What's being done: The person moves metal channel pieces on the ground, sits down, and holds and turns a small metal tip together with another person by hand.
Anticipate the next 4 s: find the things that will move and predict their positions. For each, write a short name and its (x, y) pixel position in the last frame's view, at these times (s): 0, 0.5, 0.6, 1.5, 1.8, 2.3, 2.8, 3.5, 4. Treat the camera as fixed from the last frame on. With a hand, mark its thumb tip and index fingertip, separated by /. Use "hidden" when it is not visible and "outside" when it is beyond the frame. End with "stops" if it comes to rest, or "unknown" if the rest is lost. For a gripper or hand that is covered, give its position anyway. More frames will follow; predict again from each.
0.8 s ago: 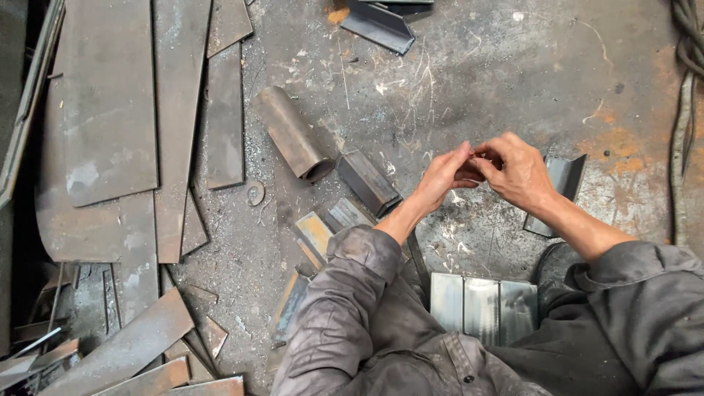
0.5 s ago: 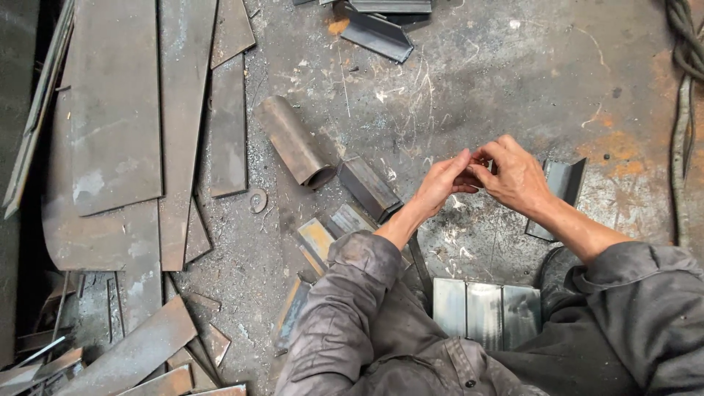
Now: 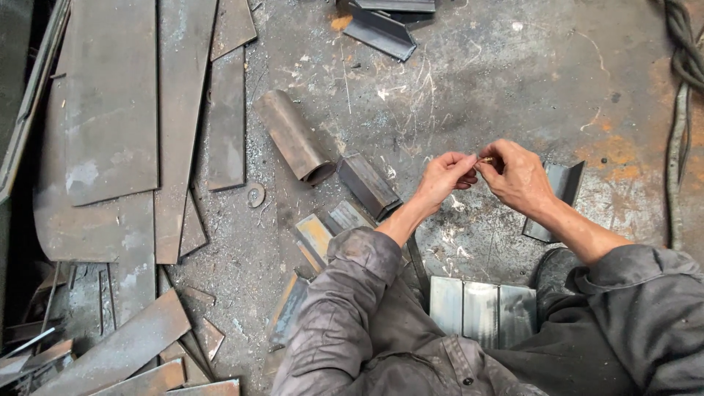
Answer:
left hand: (469, 157)/(471, 163) (470, 155)/(487, 163) (468, 155)/(485, 164) (467, 153)/(484, 160) (466, 153)/(486, 162) (469, 156)/(476, 163) (466, 155)/(485, 166) (466, 155)/(468, 160) (470, 154)/(487, 166)

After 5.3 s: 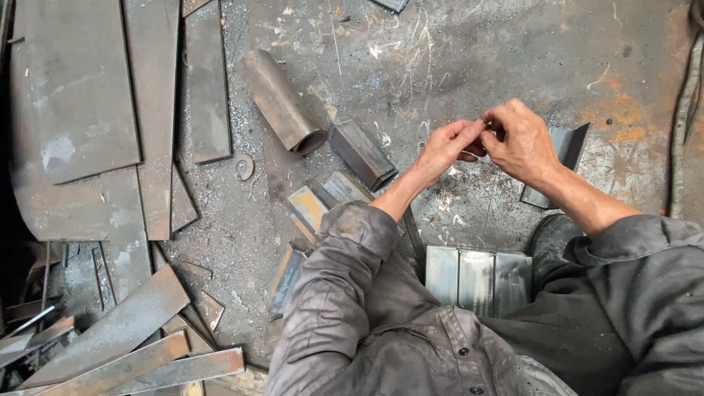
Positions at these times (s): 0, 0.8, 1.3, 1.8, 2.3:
left hand: (475, 126)/(485, 135) (467, 122)/(470, 124) (464, 116)/(482, 131) (467, 121)/(472, 128) (466, 119)/(483, 135)

